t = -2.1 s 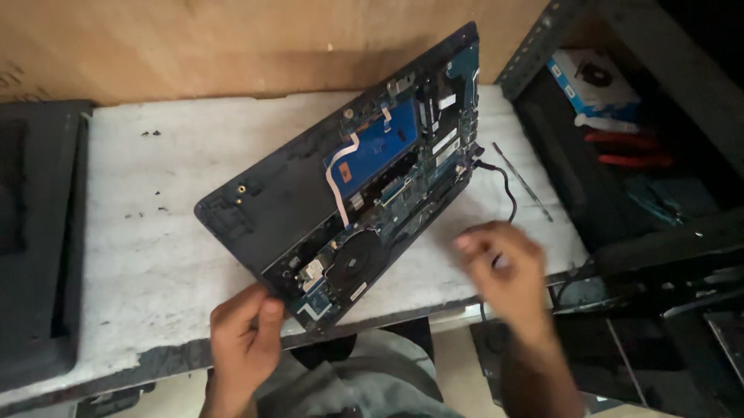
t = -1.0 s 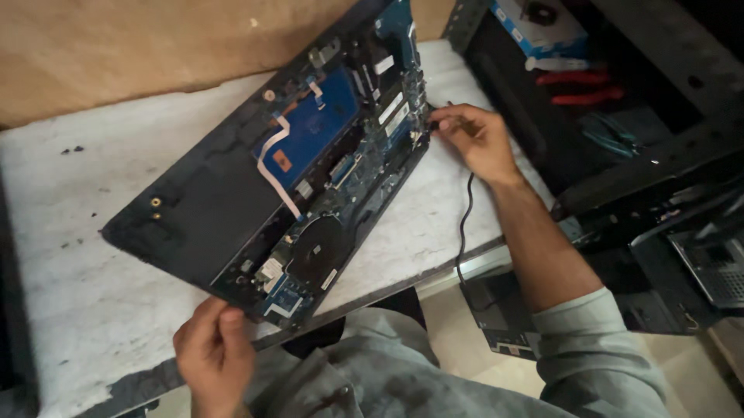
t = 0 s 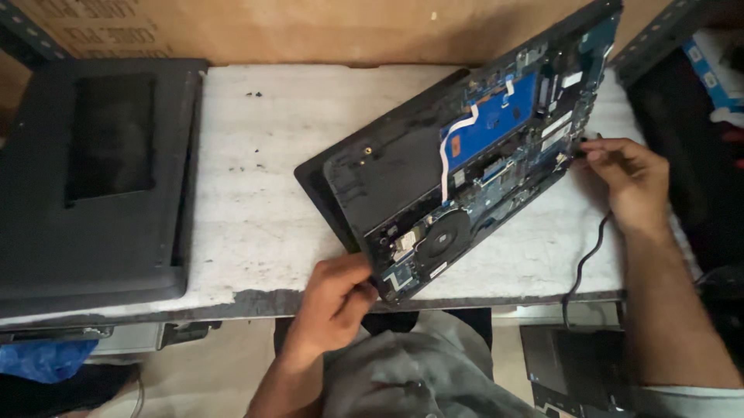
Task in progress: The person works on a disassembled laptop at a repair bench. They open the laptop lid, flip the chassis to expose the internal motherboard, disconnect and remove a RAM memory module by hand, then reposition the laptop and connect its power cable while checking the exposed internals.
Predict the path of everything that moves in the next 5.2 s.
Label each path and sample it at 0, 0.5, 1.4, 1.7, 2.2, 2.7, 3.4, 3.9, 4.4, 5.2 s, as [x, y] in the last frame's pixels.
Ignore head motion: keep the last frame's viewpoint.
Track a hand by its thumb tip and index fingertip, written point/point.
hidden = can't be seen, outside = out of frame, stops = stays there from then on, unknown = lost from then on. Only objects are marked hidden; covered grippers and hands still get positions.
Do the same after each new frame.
opened laptop with exposed motherboard: [467, 163] [472, 157] [467, 160] [465, 159] [457, 162] [452, 162] [446, 163] [442, 163] stops
left hand: [366, 291]/[375, 280] [346, 280]/[362, 279] [336, 262]/[355, 268] [338, 261]/[354, 267] [336, 261]/[353, 266] stops

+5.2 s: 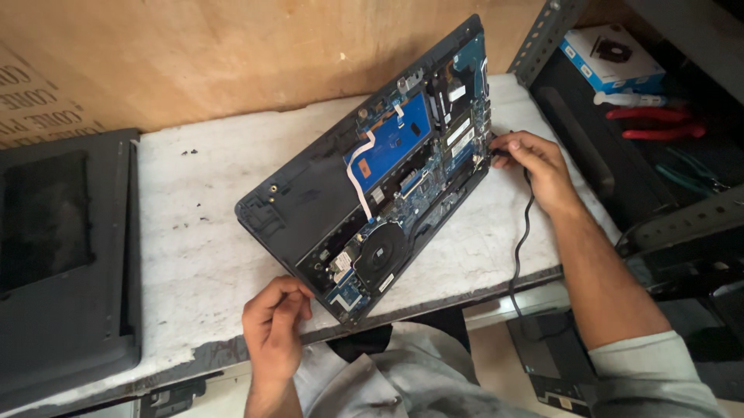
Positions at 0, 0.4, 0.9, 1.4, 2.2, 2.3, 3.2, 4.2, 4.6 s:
opened laptop with exposed motherboard: [372, 181] [373, 182] [379, 178] [390, 176] stops
left hand: [293, 294]/[308, 295] [304, 302]/[317, 299] [311, 305]/[325, 304] [329, 329]/[328, 323] [367, 320]/[340, 314] [371, 316]/[347, 308] [372, 309]/[359, 296] [372, 306]/[358, 298] [373, 312]/[348, 316]

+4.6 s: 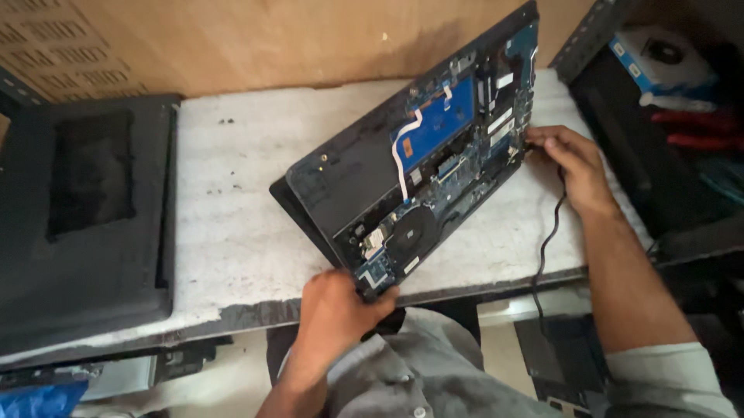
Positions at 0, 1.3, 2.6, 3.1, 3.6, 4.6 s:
left hand: [392, 294]/[367, 296] [393, 289]/[374, 281] [382, 307]/[374, 275] [375, 310]/[349, 301] [374, 313]/[351, 299] [303, 275]/[242, 202]
right hand: [548, 139]/[530, 132] [547, 137]/[530, 131] [548, 140]/[531, 134] [548, 141]/[531, 134] [547, 141]/[531, 136] [588, 136]/[527, 128]

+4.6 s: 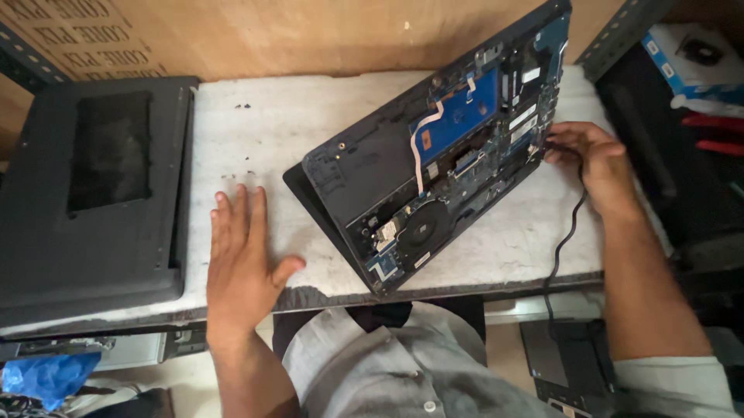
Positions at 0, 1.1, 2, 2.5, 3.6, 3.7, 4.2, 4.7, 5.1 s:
left hand: [313, 263]/[256, 188] [304, 239]/[265, 198] [304, 240]/[266, 198] [299, 239]/[267, 200] [297, 234]/[266, 198] [291, 233]/[268, 199] [347, 254]/[330, 221] [348, 255]/[322, 217] [352, 254]/[327, 221]
right hand: [614, 137]/[549, 126] [580, 120]/[547, 133] [572, 124]/[542, 135] [551, 143]/[542, 134] [545, 139]/[537, 133] [544, 142]/[537, 133] [542, 141]/[535, 136] [541, 143]/[532, 143] [542, 134]/[535, 132]

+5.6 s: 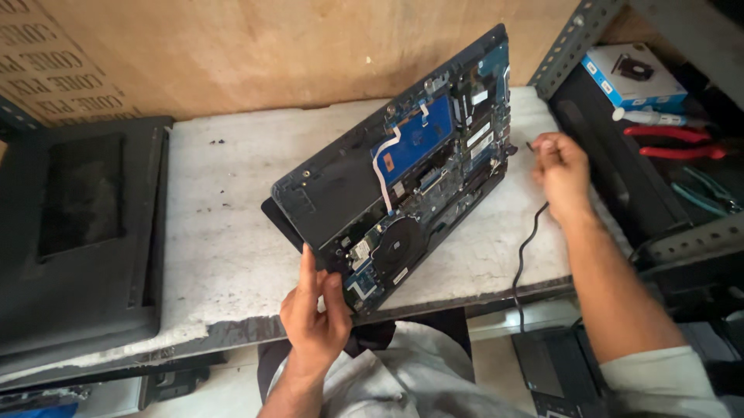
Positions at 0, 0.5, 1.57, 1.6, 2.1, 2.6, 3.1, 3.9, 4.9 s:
opened laptop with exposed motherboard: [399, 176] [377, 166] [349, 169] [351, 170] [369, 199] [378, 211] [378, 213] [376, 216] [374, 219]
black power cable: [524, 243] [553, 306] [496, 307] stops
left hand: [332, 275]/[306, 245] [288, 252]/[263, 219] [237, 202]/[222, 169] [238, 199]/[223, 166] [254, 215]/[254, 188] [265, 219]/[260, 203] [265, 225]/[266, 213] [269, 224]/[261, 203] [401, 194]/[389, 147]
right hand: [539, 128]/[528, 137] [545, 291]/[542, 293] [469, 150]/[461, 153] [466, 149]/[458, 151] [468, 178]/[459, 172] [480, 198]/[473, 192] [477, 197]/[477, 184] [479, 196]/[477, 183] [443, 186]/[429, 165]

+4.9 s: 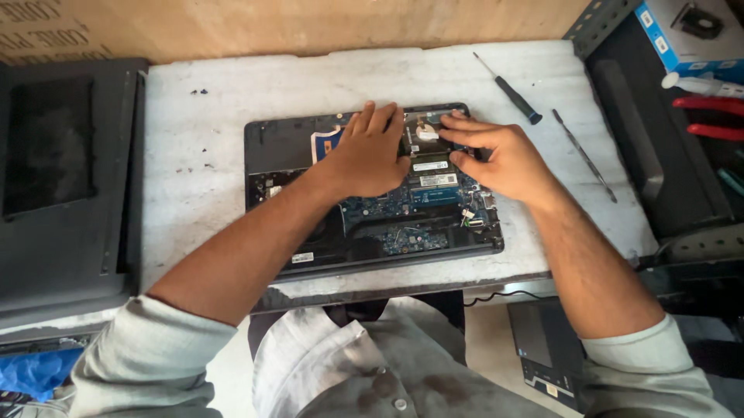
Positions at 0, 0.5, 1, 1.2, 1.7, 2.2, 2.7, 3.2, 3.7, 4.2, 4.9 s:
green RAM module: [430, 165] [430, 165] [432, 162] [433, 155] [403, 168] [365, 179] [368, 187] [355, 167] [375, 189] stops
left hand: [405, 163]/[396, 108] [402, 164]/[395, 113] [407, 158]/[407, 150] [413, 147]/[411, 140] [402, 224]/[418, 108] [375, 227]/[359, 142] [378, 230]/[369, 154] [372, 211]/[346, 133] [387, 220]/[375, 155] [387, 218]/[368, 155] [385, 228]/[369, 149]
right hand: [453, 158]/[439, 132] [455, 156]/[436, 137] [455, 157]/[453, 151] [454, 144]/[454, 139] [423, 127]/[427, 99] [400, 148]/[386, 140] [404, 161]/[399, 163] [387, 186]/[385, 187] [410, 162]/[406, 164] [404, 176]/[402, 178] [408, 157]/[402, 159]

